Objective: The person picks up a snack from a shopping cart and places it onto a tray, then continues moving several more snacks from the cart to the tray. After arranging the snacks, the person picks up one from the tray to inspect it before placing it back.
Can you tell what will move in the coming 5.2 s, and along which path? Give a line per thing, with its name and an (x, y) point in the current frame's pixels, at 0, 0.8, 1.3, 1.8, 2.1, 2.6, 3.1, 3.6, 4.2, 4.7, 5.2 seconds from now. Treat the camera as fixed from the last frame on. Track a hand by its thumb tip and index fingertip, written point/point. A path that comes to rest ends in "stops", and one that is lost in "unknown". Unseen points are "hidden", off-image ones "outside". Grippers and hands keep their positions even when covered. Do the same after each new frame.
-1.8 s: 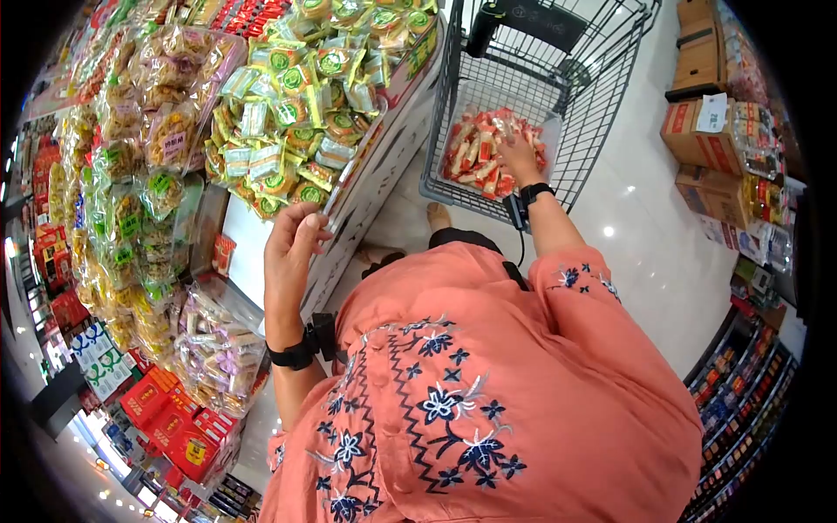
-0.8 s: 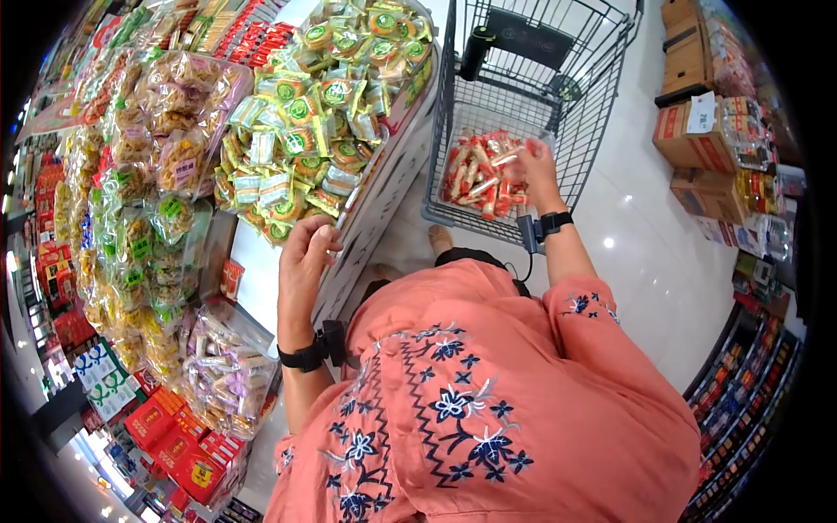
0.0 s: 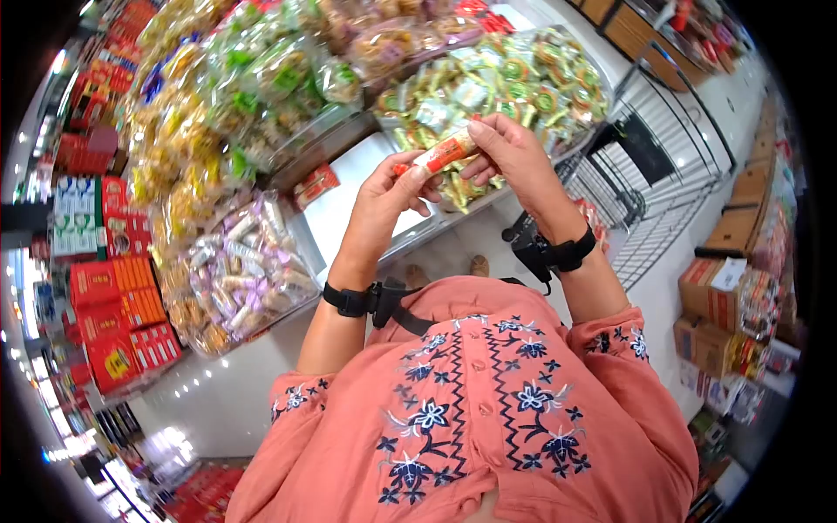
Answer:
red and cream wrapped snack roll: (445, 153) (328, 190) (344, 200) (339, 199) (333, 201) (321, 202) stops
gray wire shopping cart: (634, 183) (634, 183) (634, 183) (634, 183) (634, 183) (634, 183) (634, 183) (634, 183) (620, 206) (612, 218) (594, 236)
left hand: (418, 168)/(428, 156) (315, 194)/(323, 186) (329, 203)/(337, 193) (315, 209)/(319, 206) (315, 212)/(316, 207) (317, 216)/(302, 209) (327, 217)/(313, 206) (346, 197)/(346, 184) (436, 235)/(436, 226) (462, 252)/(461, 243) (446, 268)/(444, 260)
right hand: (475, 124)/(470, 136) (344, 197)/(352, 203) (343, 189)/(358, 182) (346, 182)/(351, 182) (342, 185)/(345, 185) (333, 190)/(337, 185) (337, 192)/(339, 188) (524, 185)/(510, 188) (541, 261)/(546, 264) (515, 267)/(518, 269) (478, 265)/(486, 266)

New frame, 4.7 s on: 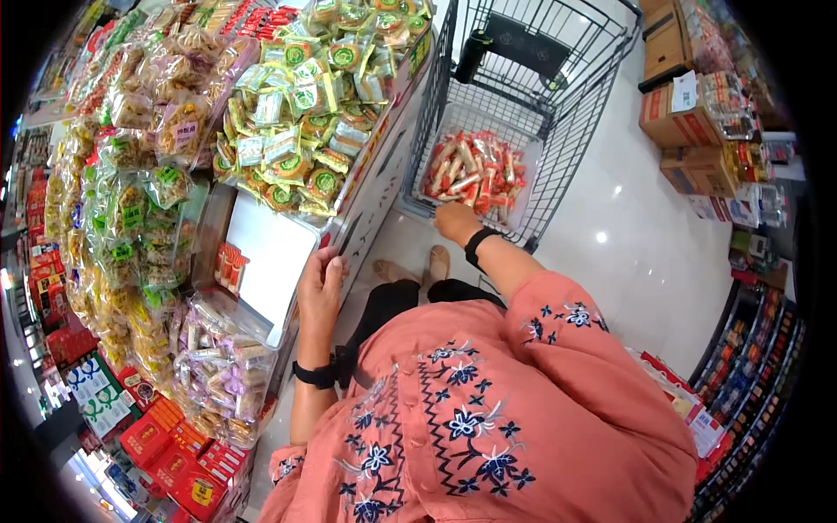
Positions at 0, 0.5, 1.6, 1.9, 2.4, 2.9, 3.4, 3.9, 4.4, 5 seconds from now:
red and cream wrapped snack roll: hidden hidden hidden hidden (445, 217) (283, 260) (218, 304) (227, 304) (235, 291) (237, 299)
gray wire shopping cart: (507, 111) (493, 143) (470, 156) stops
left hand: (337, 260)/(337, 250) (336, 282)/(335, 273) (310, 291)/(312, 281) (327, 287)/(325, 277) (320, 263)/(324, 253) (261, 289)/(274, 264) (206, 315)/(223, 313) (210, 321)/(223, 307) (225, 317)/(242, 308) (230, 305)/(242, 298)
right hand: (438, 222)/(443, 221) (399, 244)/(409, 239) (438, 219)/(438, 221) (436, 224)/(437, 223) (450, 223)/(445, 218) (298, 241)/(290, 230) (218, 292)/(215, 279) (222, 284)/(231, 284) (233, 272)/(240, 273) (250, 295)/(255, 293)

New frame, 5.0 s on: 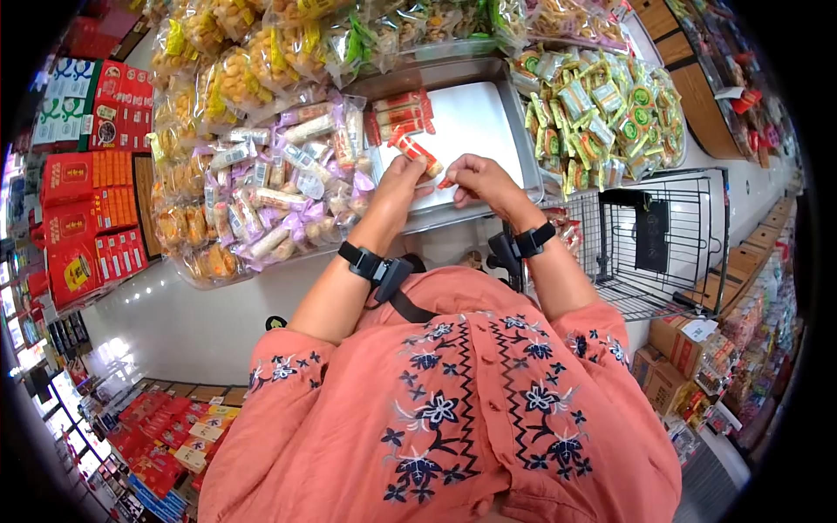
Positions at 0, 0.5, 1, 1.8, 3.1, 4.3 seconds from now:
red and cream wrapped snack roll: (420, 156) (432, 156) (406, 144) stops
left hand: (423, 157)/(428, 161) (430, 170)/(417, 153) (428, 186)/(417, 168) (432, 192)/(421, 177) (504, 228)/(491, 220) (511, 223)/(499, 216)
right hand: (452, 171)/(450, 174) (445, 139)/(443, 141) (425, 136)/(429, 138) (431, 141)/(435, 140) (562, 233)/(573, 216) (609, 266)/(605, 261)

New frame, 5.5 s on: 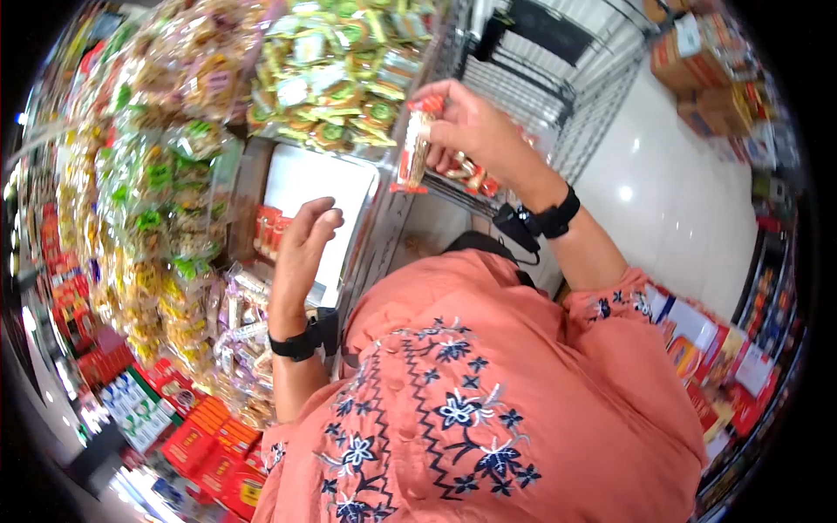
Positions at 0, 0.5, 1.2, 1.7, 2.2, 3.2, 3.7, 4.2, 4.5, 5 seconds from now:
red and cream wrapped snack roll: (417, 144) (308, 201) (274, 240) (290, 253) (305, 248) (306, 254) (291, 264) stops
left hand: (331, 214)/(334, 203) (295, 237)/(294, 216) (265, 277)/(263, 258) (280, 285)/(271, 271) (314, 291)/(303, 281) unknown
right hand: (424, 128)/(418, 102) (301, 176)/(306, 165) (263, 223)/(265, 214) (280, 235)/(288, 231) (303, 231)/(307, 229) (294, 225)/(295, 215) (288, 231)/(288, 226) (275, 224)/(283, 217) (271, 227)/(281, 218) (291, 227)/(293, 225)

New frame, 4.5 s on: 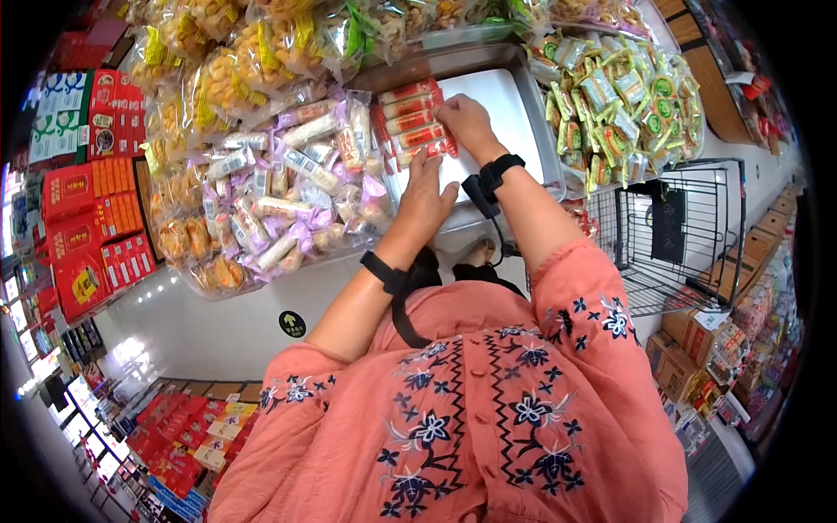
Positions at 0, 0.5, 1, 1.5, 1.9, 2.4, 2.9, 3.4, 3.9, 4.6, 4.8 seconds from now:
red and cream wrapped snack roll: hidden hidden hidden hidden hidden hidden hidden (562, 256) (630, 247) (525, 195) (506, 181)
left hand: (455, 184)/(437, 157) (459, 187)/(440, 161) (459, 189)/(443, 168) (457, 187)/(442, 167) (455, 190)/(439, 166) (499, 192)/(494, 178) (539, 226)/(534, 219) (524, 231)/(518, 223) (562, 228)/(557, 222) (500, 185)/(504, 176) (490, 179)/(491, 167)
right hand: (436, 109)/(444, 111) (450, 129)/(447, 128) (454, 129)/(448, 124) (451, 129)/(446, 122) (470, 129)/(466, 127) (675, 235)/(665, 226) (556, 250)/(555, 242) (567, 248)/(562, 247) (637, 273)/(635, 254) (560, 221)/(550, 200) (533, 212)/(527, 196)

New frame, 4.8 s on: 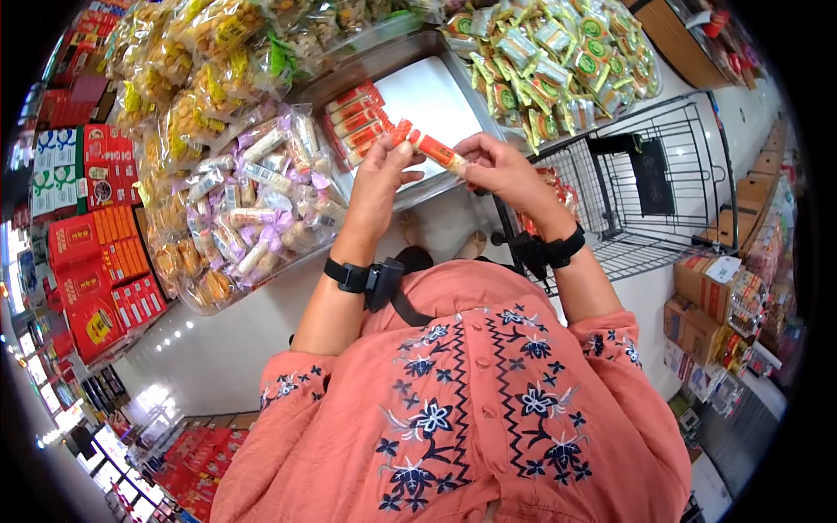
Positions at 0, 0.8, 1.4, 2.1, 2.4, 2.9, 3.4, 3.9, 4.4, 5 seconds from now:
red and cream wrapped snack roll: (434, 149) (386, 156) (374, 162) (378, 161) (378, 161) (378, 161) (378, 161) (378, 161) hidden hidden
red and cream wrapped snack roll: hidden hidden hidden hidden hidden hidden (572, 223) (632, 198) (417, 161) (357, 155)
left hand: (407, 146)/(412, 138) (394, 179)/(387, 164) (397, 186)/(386, 166) (412, 181)/(405, 169) (442, 170)/(440, 160) (471, 191)/(464, 184) (481, 198)/(475, 190) (525, 172)/(526, 174) (394, 140)/(412, 133) (323, 160)/(336, 146)
right hand: (459, 168)/(454, 157) (409, 139)/(408, 140) (399, 147)/(400, 145) (457, 132)/(446, 135) (612, 163)/(604, 163) (547, 226)/(547, 220) (573, 219)/(568, 212) (638, 218)/(640, 168) (456, 169)/(457, 146) (396, 132)/(396, 132)

